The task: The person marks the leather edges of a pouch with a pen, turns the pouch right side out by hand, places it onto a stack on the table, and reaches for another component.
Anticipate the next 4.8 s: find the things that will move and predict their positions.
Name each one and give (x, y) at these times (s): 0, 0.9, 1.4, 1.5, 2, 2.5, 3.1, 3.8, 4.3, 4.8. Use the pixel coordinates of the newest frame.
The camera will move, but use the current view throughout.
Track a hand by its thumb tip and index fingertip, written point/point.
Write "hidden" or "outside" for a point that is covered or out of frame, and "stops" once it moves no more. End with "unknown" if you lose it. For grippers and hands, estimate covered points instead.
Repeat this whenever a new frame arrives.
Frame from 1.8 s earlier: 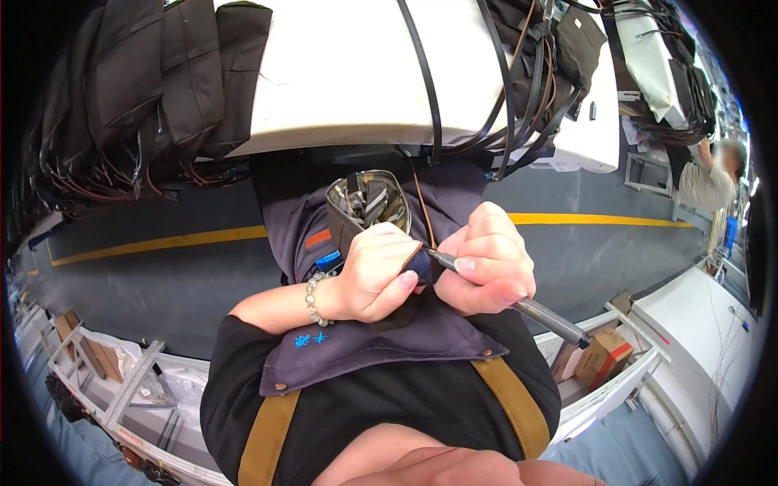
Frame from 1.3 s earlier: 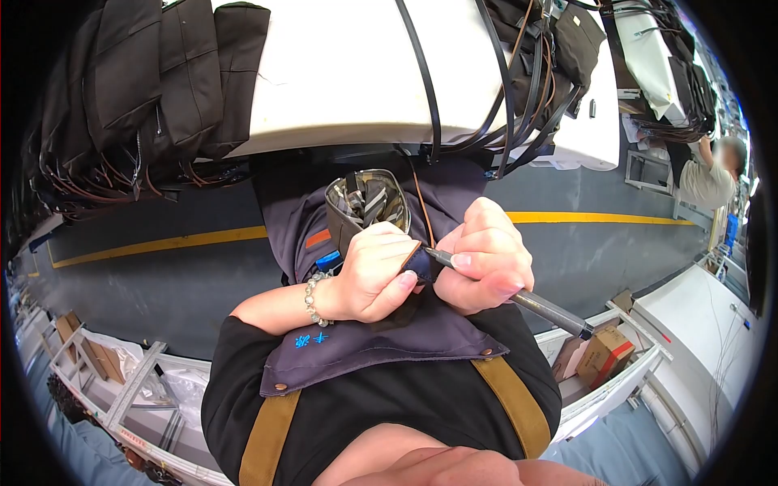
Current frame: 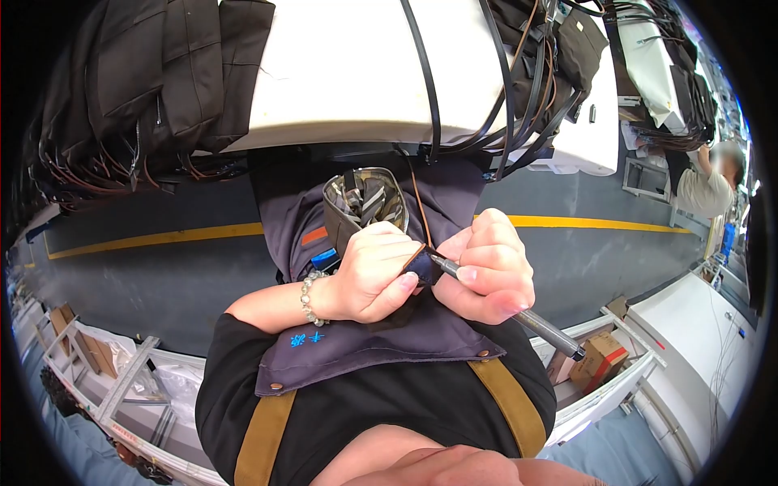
gray marker pen: (508, 306) (502, 318) stops
left hand: (415, 279)/(410, 282) (413, 281)/(411, 278) (412, 281)/(413, 272) (411, 281)/(413, 274) (412, 280)/(410, 275) (411, 281)/(407, 277) (412, 282)/(414, 271) (410, 281)/(415, 265) (409, 279)/(413, 267) (413, 280)/(419, 270)
right hand: (503, 299)/(471, 270) (466, 295)/(467, 275) (473, 300)/(457, 270) stops

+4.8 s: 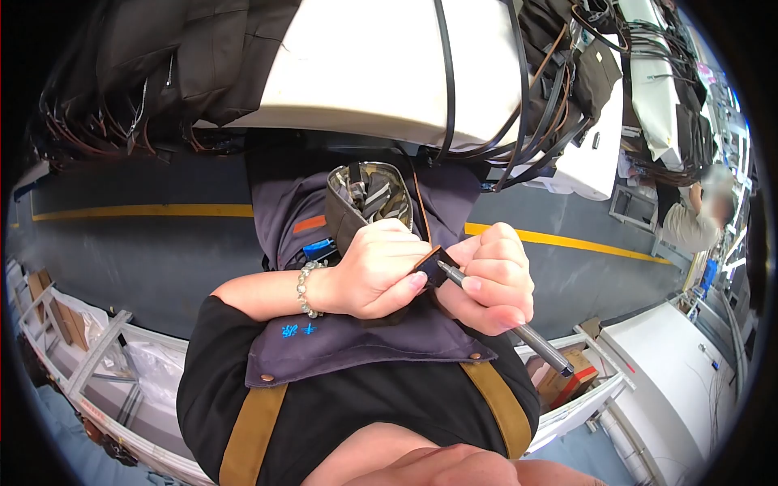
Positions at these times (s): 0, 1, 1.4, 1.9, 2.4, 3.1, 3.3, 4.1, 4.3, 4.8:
gray marker pen: (511, 323) (499, 322) (502, 321) (502, 325) (500, 324) stops
right hand: (491, 308)/(473, 281) (478, 308)/(458, 277) (480, 307)/(459, 277) (486, 315)/(465, 285) (480, 316)/(460, 283) (477, 307)/(459, 281) (478, 308)/(458, 280) (472, 317)/(456, 286) stops

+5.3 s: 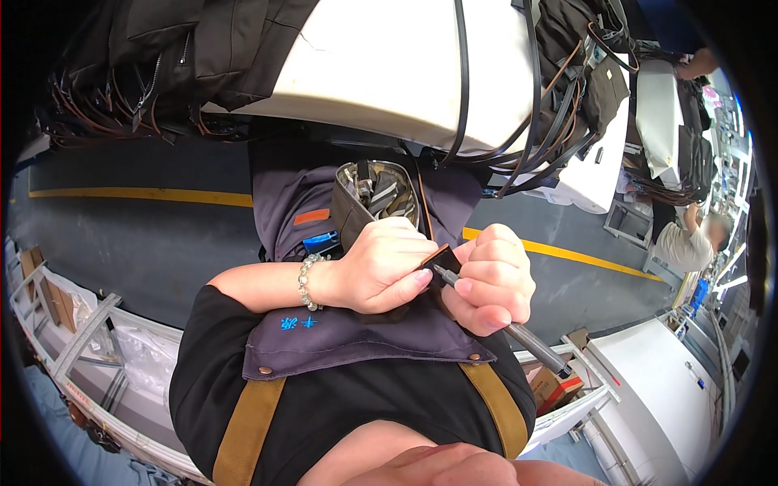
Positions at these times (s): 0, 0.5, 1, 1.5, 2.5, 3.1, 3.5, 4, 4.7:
gray marker pen: (506, 324) (504, 326) (502, 322) (505, 319) (516, 283) (510, 245) (501, 291) (518, 257) (514, 258)
olive fabric pouch with leather trim: (376, 215) (374, 215) (374, 214) (373, 214) (375, 208) (340, 185) (357, 180) (371, 191) (370, 193)
right hand: (484, 314)/(465, 283) (477, 320)/(462, 286) (473, 316)/(457, 283) (480, 317)/(460, 281) (549, 311)/(509, 270) (520, 284)/(512, 228) (500, 288)/(481, 252) (491, 219)/(474, 224) (483, 219)/(463, 224)

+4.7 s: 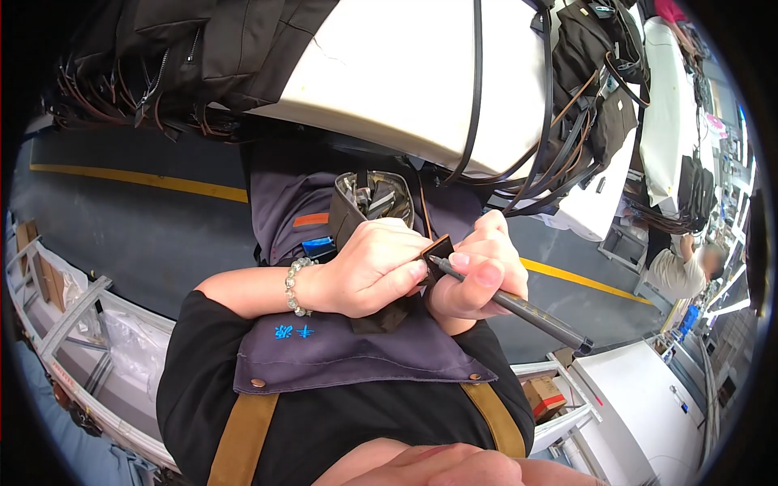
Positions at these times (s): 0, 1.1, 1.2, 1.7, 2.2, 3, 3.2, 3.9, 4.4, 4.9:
gray marker pen: (508, 301) (511, 310) (513, 312) (509, 317) (507, 322) (507, 328) (505, 328) (510, 330) (489, 353) (488, 336)
left hand: (423, 271)/(405, 281) (428, 277)/(411, 283) (426, 277)/(411, 282) (425, 283)/(413, 286) (423, 284)/(407, 288) (423, 288)/(409, 291) (423, 288)/(411, 290) (422, 286)/(410, 289) (417, 278)/(406, 281) (412, 275)/(396, 283)
right hand: (483, 263)/(461, 262) (491, 272)/(466, 272) (492, 272)/(468, 274) (479, 275)/(466, 279) (478, 279)/(466, 282) (480, 287)/(467, 288) (477, 285)/(465, 287) (483, 286)/(479, 293) (486, 371)/(478, 329) (467, 340)/(468, 302)

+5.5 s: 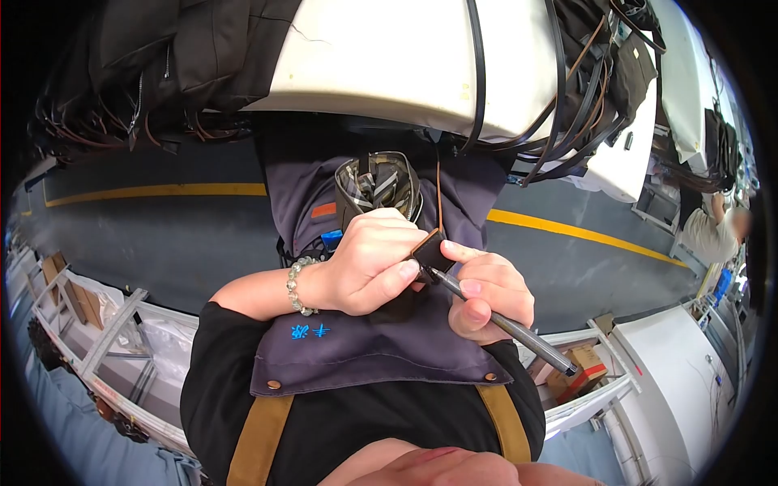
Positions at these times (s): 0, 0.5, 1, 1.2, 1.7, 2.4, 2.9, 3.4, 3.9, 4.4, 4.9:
gray marker pen: (502, 321) (499, 317) (504, 315) (505, 314) (506, 316) (506, 316) (509, 320) (488, 316) stops
olive fabric pouch with leather trim: (378, 207) (374, 203) (374, 203) (376, 203) (376, 204) (375, 206) (372, 209) (364, 207) stops
left hand: (414, 269)/(410, 276) (412, 266)/(406, 275) (412, 264)/(404, 273) (414, 266)/(408, 273) (413, 266)/(407, 274) (412, 268)/(401, 275) (406, 271)/(403, 277) (391, 271)/(405, 256) (396, 269)/(408, 255) stops
right hand: (468, 318)/(472, 280) (465, 311)/(464, 278) (471, 311)/(472, 277) (471, 308)/(473, 277) (469, 293)/(470, 280) (474, 300)/(475, 283) (488, 314)/(482, 290) (448, 310)/(460, 284) (442, 300)/(455, 284) (438, 295)/(451, 279) (449, 297)/(457, 278)

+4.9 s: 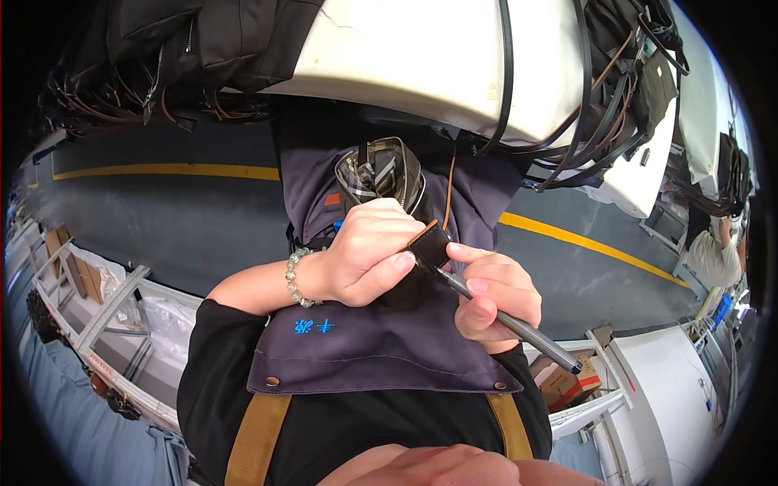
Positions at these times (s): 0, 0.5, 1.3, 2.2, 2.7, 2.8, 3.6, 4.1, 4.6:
gray marker pen: (504, 318) (506, 321) (510, 324) (521, 301) (518, 300) (516, 301) (517, 306) stops
olive fabric pouch with leather trim: (381, 198) (383, 199) (383, 202) (397, 190) (398, 186) (398, 186) (396, 190) stops
left hand: (411, 264)/(419, 251) (411, 265)/(417, 252) (412, 267)/(425, 253) (422, 251)/(438, 245) (419, 245)/(440, 244) (419, 245)/(436, 242) (416, 250)/(436, 246) (419, 258)/(432, 246) (419, 254)/(440, 253)
right hand: (465, 299)/(474, 281) (464, 296)/(471, 283) (484, 315)/(486, 287) (499, 294)/(494, 267) (479, 279)/(488, 266) (478, 279)/(484, 267) (473, 284)/(482, 271) (477, 294)/(483, 271) (485, 290)/(494, 277)

